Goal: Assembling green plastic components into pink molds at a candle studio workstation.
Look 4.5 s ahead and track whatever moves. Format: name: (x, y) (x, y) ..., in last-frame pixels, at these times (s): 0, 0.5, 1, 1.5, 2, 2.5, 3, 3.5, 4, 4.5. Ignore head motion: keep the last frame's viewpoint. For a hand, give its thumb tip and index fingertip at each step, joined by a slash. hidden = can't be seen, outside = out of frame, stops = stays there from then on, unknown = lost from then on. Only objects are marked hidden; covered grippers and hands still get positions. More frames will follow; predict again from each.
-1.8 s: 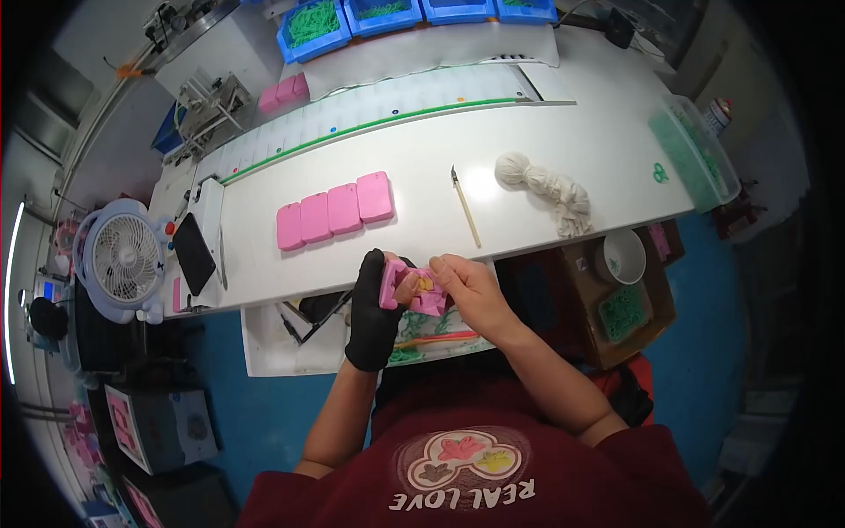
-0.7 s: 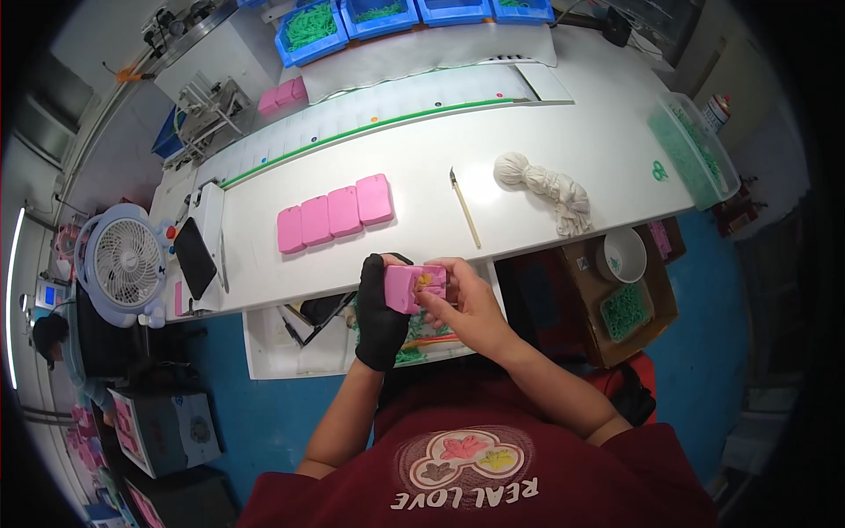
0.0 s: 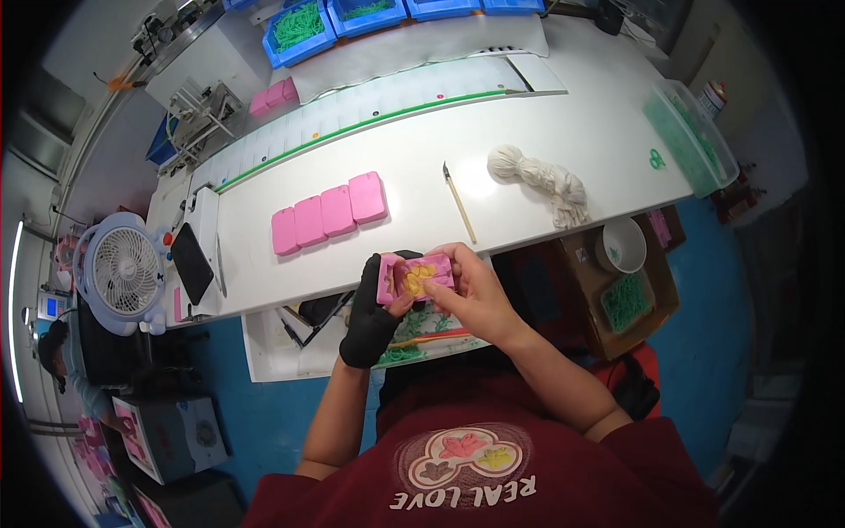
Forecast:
pink silicone mold: (415, 277) (424, 284) (426, 287) (430, 288) (421, 284) (394, 276) (420, 219) (420, 66) (400, 66) (490, 52)
left hand: (415, 299)/(402, 263) (422, 305)/(409, 268) (423, 293)/(404, 272) (423, 292)/(403, 279) (419, 297)/(408, 272) (396, 272)/(408, 266) (423, 282)/(442, 217) (427, 106)/(417, 75) (387, 117)/(385, 89) (481, 93)/(474, 67)
right hand: (426, 284)/(427, 264) (433, 269)/(435, 271) (429, 274)/(431, 275) (427, 279)/(427, 279) (449, 265)/(436, 267) (415, 295)/(421, 265) (455, 254)/(453, 229) (510, 218)/(506, 217) (501, 225)/(502, 219) (499, 226)/(501, 220)

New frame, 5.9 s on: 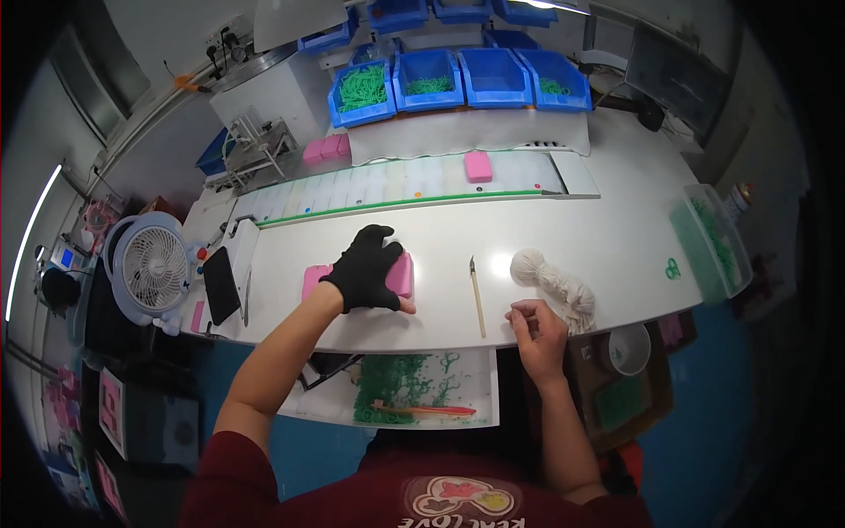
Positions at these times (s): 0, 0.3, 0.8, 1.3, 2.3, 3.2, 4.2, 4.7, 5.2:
pink silicone mold: (400, 275) (404, 318) (419, 379) (434, 368) (428, 380) (415, 384) (403, 392) (378, 389) (385, 385)
green looped plastic piece: hidden hidden hidden hidden (438, 370) (426, 374) (410, 383) stops
left hand: (408, 302)/(393, 245) (417, 337)/(411, 287) (430, 395)/(422, 328) (428, 369)/(426, 362) (438, 398)/(420, 363) (424, 397)/(414, 358) (420, 401)/(402, 367) (332, 387)/(404, 363) (366, 393)/(413, 353)
right hand: (515, 313)/(515, 310) (522, 313)/(517, 311) (440, 362)/(423, 356) (444, 364)/(439, 355) (447, 362)/(426, 358) (441, 378)/(440, 377) (423, 370)/(423, 370) (422, 382)/(422, 385) (427, 376)/(430, 376)

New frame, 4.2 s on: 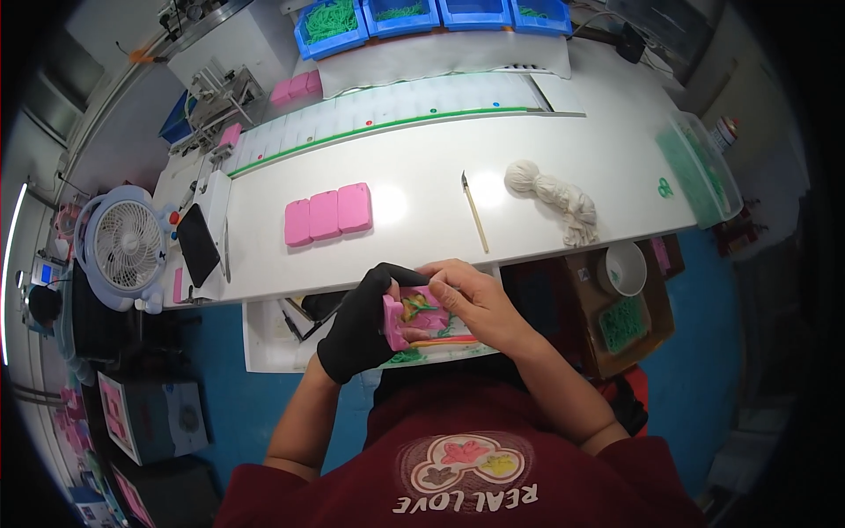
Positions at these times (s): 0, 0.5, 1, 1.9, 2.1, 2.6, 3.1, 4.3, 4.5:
pink silicone mold: (413, 315) (386, 312) (391, 309) (376, 271) (386, 272) (394, 279) (381, 272) (413, 278) (409, 280)
green looped plastic piece: (415, 309) (417, 318) (411, 313) (399, 268) (407, 269) (414, 277) (423, 269) hidden hidden
left hand: (428, 329)/(405, 292) (333, 320)/(406, 287) (372, 321)/(412, 278) (343, 268)/(383, 233) (359, 273)/(396, 235) (383, 287)/(409, 243) (394, 278)/(381, 248) (433, 289)/(405, 256) (408, 264)/(391, 247)
right hand: (429, 292)/(427, 294) (429, 305)/(428, 310) (432, 300)/(435, 300) (411, 288)/(421, 283) (421, 271)/(429, 275) (427, 281)/(435, 279) (445, 262)/(447, 273) (437, 269)/(432, 278) (438, 272)/(434, 278)

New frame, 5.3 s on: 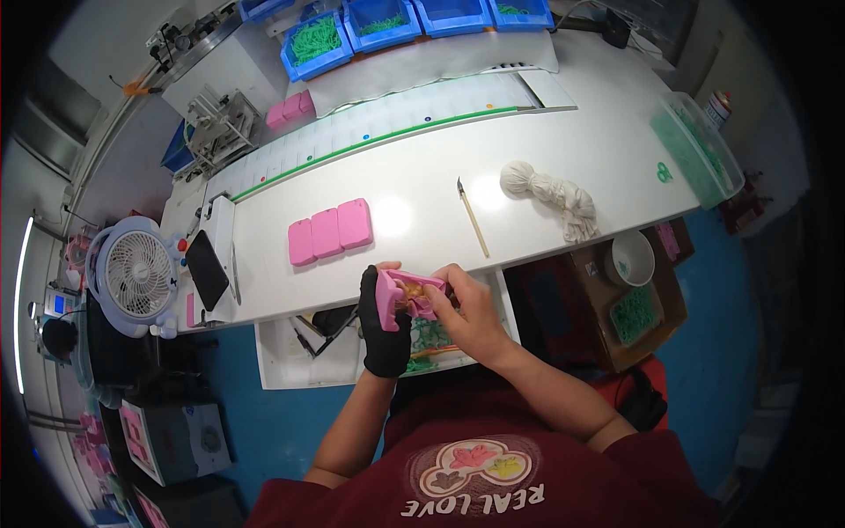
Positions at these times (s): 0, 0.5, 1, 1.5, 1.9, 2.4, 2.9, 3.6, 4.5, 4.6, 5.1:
pink silicone mold: (407, 297) (410, 297) (404, 293) (403, 296) (395, 294) (399, 294) (420, 290) (421, 287) (438, 293) (460, 292) (430, 113)
left hand: (413, 285)/(398, 275) (399, 283)/(402, 276) (410, 282)/(396, 279) (408, 283)/(390, 285) (403, 282)/(384, 282) (395, 288)/(384, 282) (413, 292)/(400, 267) (420, 297)/(409, 272) (451, 316)/(429, 261) (465, 341)/(474, 279) (433, 156)/(426, 114)
right hand: (428, 288)/(431, 290) (426, 284)/(428, 285) (431, 284)/(429, 293) (431, 293)/(424, 289) (424, 285)/(423, 281) (412, 300)/(420, 282) (425, 293)/(429, 274) (438, 283)/(437, 277) (438, 294)/(442, 275) (452, 289)/(455, 275) (523, 226)/(519, 220)

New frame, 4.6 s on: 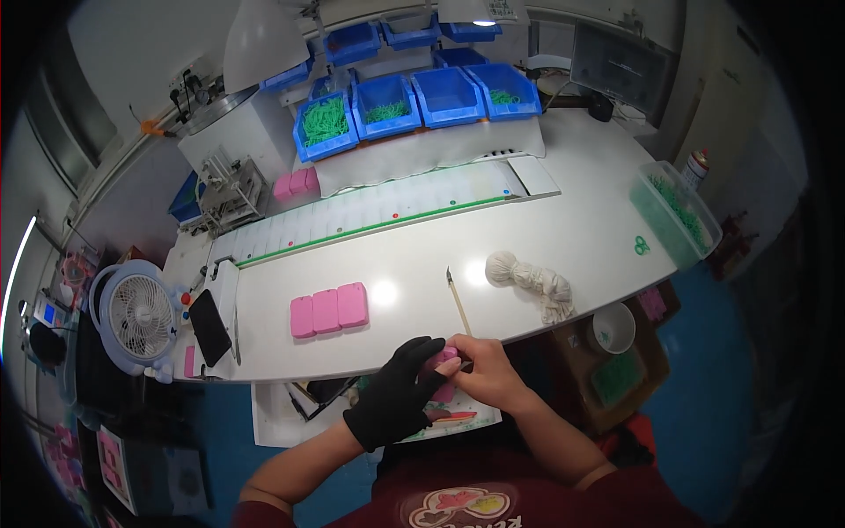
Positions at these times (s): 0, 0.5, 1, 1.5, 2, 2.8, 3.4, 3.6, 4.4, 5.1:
pink silicone mold: (445, 372) (426, 210) (358, 201) (264, 232) (235, 240) (235, 240) (235, 240) (235, 240) hidden hidden
pink silicone mold: (351, 305) (351, 305) (351, 305) (351, 305) (351, 305) (417, 367) (431, 365) (431, 364) (438, 366) (418, 382)
green looped plastic piece: hidden hidden hidden hidden hidden hidden hidden hidden (444, 362) (423, 378)
left hand: (449, 411)/(459, 359) (426, 244)/(422, 203) (363, 225)/(358, 194) (259, 251)/(266, 222) (341, 299)/(331, 254) (432, 388)/(418, 342) (431, 384)/(420, 352) (429, 373)/(427, 364) (420, 373)/(423, 348) (430, 401)/(411, 364)
right hand: (439, 367)/(442, 354) (505, 309)/(502, 303) (509, 314)/(507, 314) (512, 312)/(511, 310) (510, 303)/(508, 302) (450, 360)/(438, 369) (435, 369)/(432, 350) (438, 367)/(432, 355) (459, 353)/(445, 344) (440, 375)/(439, 376)

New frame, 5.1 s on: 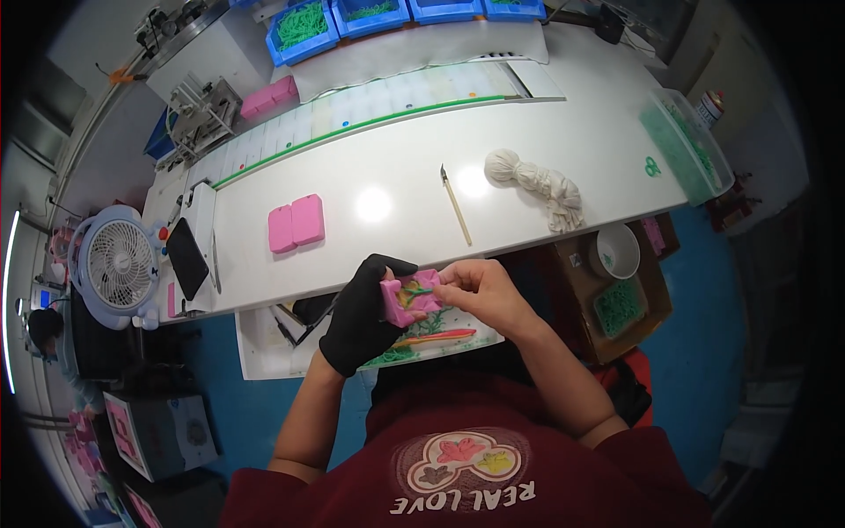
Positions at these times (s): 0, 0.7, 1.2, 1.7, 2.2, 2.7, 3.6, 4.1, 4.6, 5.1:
pink silicone mold: (411, 296) (390, 298) (378, 304) (374, 296) (355, 283) (358, 266) (373, 273) (371, 272) (372, 252) (380, 251)
green looped plastic piece: (416, 292) (397, 293) (404, 309) (395, 299) (374, 276) (380, 265) (393, 269) (409, 248) (423, 245) (415, 272)
left hand: (425, 318)/(402, 275) (398, 320)/(383, 280) (345, 311)/(395, 267) (361, 307)/(394, 260) (346, 301)/(370, 241) (319, 266)/(356, 228) (341, 266)/(378, 236) (352, 263)/(374, 247) (408, 267)/(350, 235) (420, 298)/(385, 247)
right hand: (435, 288)/(433, 289) (436, 296)/(426, 285) (418, 293)/(415, 298) (417, 291)/(417, 290) (396, 276)/(405, 269) (394, 277)/(403, 271) (406, 285)/(412, 280) (423, 261)/(429, 260) (443, 246)/(443, 256) (435, 274)/(434, 281)

